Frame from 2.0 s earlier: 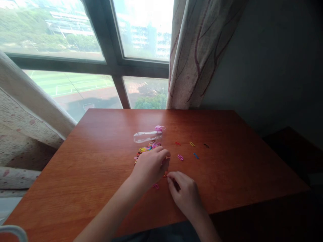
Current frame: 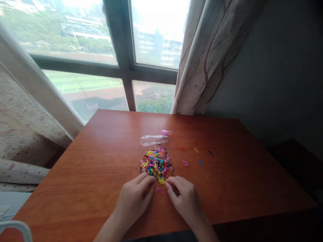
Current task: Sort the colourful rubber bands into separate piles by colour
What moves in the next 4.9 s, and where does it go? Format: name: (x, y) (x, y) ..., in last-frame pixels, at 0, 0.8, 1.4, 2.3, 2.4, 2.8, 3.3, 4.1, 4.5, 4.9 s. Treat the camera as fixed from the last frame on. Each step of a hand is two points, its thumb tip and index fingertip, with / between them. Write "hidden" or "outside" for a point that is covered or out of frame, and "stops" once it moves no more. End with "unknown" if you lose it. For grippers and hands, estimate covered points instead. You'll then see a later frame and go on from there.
yellow rubber band: (163, 182) (197, 151) (197, 151) hidden hidden hidden hidden hidden hidden hidden
right hand: (169, 183)/(166, 186) (199, 150)/(198, 152) (179, 175)/(176, 177) (170, 180)/(167, 182) (170, 180)/(166, 182) (170, 181)/(167, 182) (170, 180)/(167, 183) (164, 185)/(164, 188) (170, 179)/(167, 182) (167, 184)/(164, 186)

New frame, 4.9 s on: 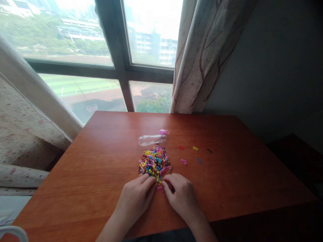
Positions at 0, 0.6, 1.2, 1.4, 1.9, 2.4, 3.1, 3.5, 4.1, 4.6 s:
yellow rubber band: (160, 180) (160, 180) (160, 182) (169, 173) (196, 148) (195, 149) hidden hidden hidden hidden
blue rubber band: hidden hidden hidden hidden hidden hidden hidden (158, 176) (178, 166) hidden
left hand: (154, 184)/(156, 185) (153, 183)/(155, 184) (153, 186)/(156, 186) (152, 185)/(156, 184) (152, 185)/(156, 184) (147, 182)/(152, 180) (156, 183)/(157, 185) (156, 182)/(158, 183) (174, 170)/(176, 170) (197, 161)/(196, 163)
right hand: (166, 183)/(163, 185) (165, 184)/(163, 186) (164, 184)/(161, 184) (174, 174)/(172, 175) (199, 149)/(198, 150) (180, 174)/(176, 174) (176, 178)/(171, 179) (176, 178)/(171, 179) (176, 181)/(172, 184) (177, 182)/(172, 184)

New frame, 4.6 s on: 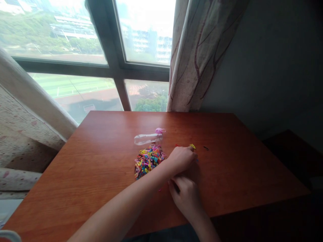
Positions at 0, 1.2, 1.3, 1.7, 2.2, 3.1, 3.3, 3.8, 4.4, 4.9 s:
bright pink rubber band: (157, 188) (157, 188) (157, 188) (157, 188) (157, 188) (179, 159) stops
yellow rubber band: hidden (158, 179) (158, 179) (158, 179) (158, 179) (160, 181) (160, 180) (164, 175) (194, 146) (192, 147)
left hand: (194, 159)/(193, 161) (146, 187)/(151, 187) (146, 186)/(151, 186) (151, 190)/(154, 190) (151, 188)/(153, 191) (175, 158)/(175, 160) (177, 159)/(178, 160) (159, 175)/(164, 173) (156, 191)/(161, 191) (154, 190)/(160, 190)
right hand: (173, 181)/(168, 183) (164, 191)/(162, 190) (164, 192)/(162, 191) (165, 190)/(163, 190) (166, 183)/(163, 184) (165, 182)/(162, 184) (166, 181)/(162, 184) (168, 177)/(166, 180) (198, 147)/(197, 149) (189, 158)/(188, 159)

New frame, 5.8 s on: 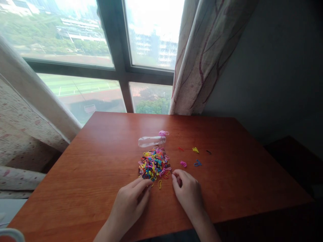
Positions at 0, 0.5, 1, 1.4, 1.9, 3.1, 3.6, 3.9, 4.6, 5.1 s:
black rubber band: (172, 173) (182, 172) (210, 153) (210, 153) (209, 152) (209, 152) hidden hidden hidden hidden
red rubber band: hidden hidden hidden hidden hidden hidden (161, 182) (167, 168) (180, 150) (180, 150)
left hand: (147, 188)/(153, 186) (147, 189)/(153, 185) (147, 189)/(153, 186) (148, 188)/(153, 186) (147, 189)/(153, 186) (148, 189)/(154, 185) (156, 188)/(161, 186) (164, 170)/(164, 170) (176, 151)/(176, 150) (154, 177)/(158, 175)
right hand: (176, 176)/(173, 178) (187, 176)/(185, 178) (213, 154)/(212, 156) (212, 155)/(211, 156) (192, 169)/(190, 170) (170, 182)/(167, 184) (168, 186)/(166, 188) (170, 183)/(166, 182) (170, 183)/(165, 183) (163, 190)/(165, 191)

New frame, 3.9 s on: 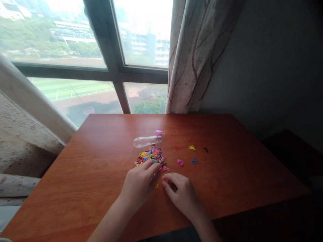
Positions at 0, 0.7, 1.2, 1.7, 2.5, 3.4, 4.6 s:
red rubber band: (163, 168) (176, 149) (176, 149) (176, 149) (176, 149) hidden hidden
yellow rubber band: (156, 185) (156, 185) (157, 184) (161, 180) (193, 150) stops
left hand: (160, 170)/(160, 170) (173, 151)/(172, 149) (149, 177)/(153, 175) (145, 183)/(150, 180) stops
right hand: (166, 182)/(162, 181) (166, 183)/(161, 183) (160, 190)/(161, 191) (168, 182)/(166, 185) (197, 151)/(196, 151) (195, 154)/(191, 154) (157, 166)/(157, 167)

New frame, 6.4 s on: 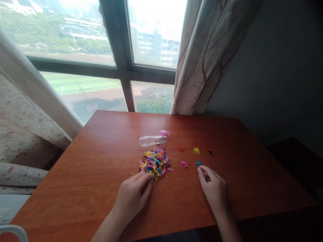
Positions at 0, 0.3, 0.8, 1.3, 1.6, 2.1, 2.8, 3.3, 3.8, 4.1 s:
light pink rubber band: (171, 169) (171, 169) (171, 170) (170, 170) (166, 173) (165, 176) (168, 174) (185, 161) stops
left hand: (150, 181)/(154, 180) (149, 181)/(152, 178) (149, 182)/(153, 180) (149, 182)/(153, 180) (149, 183)/(153, 180) (156, 184)/(159, 183) (164, 177)/(164, 180) (181, 162)/(181, 164) (165, 167)/(167, 168) (150, 181)/(154, 180)
right hand: (200, 169)/(198, 170) (180, 176)/(177, 177) (174, 173)/(170, 170) (174, 173)/(172, 175) (172, 177)/(168, 178) (175, 177)/(170, 178) (176, 182)/(171, 183) (177, 183)/(172, 186) (175, 181)/(171, 182) (175, 180)/(170, 180)

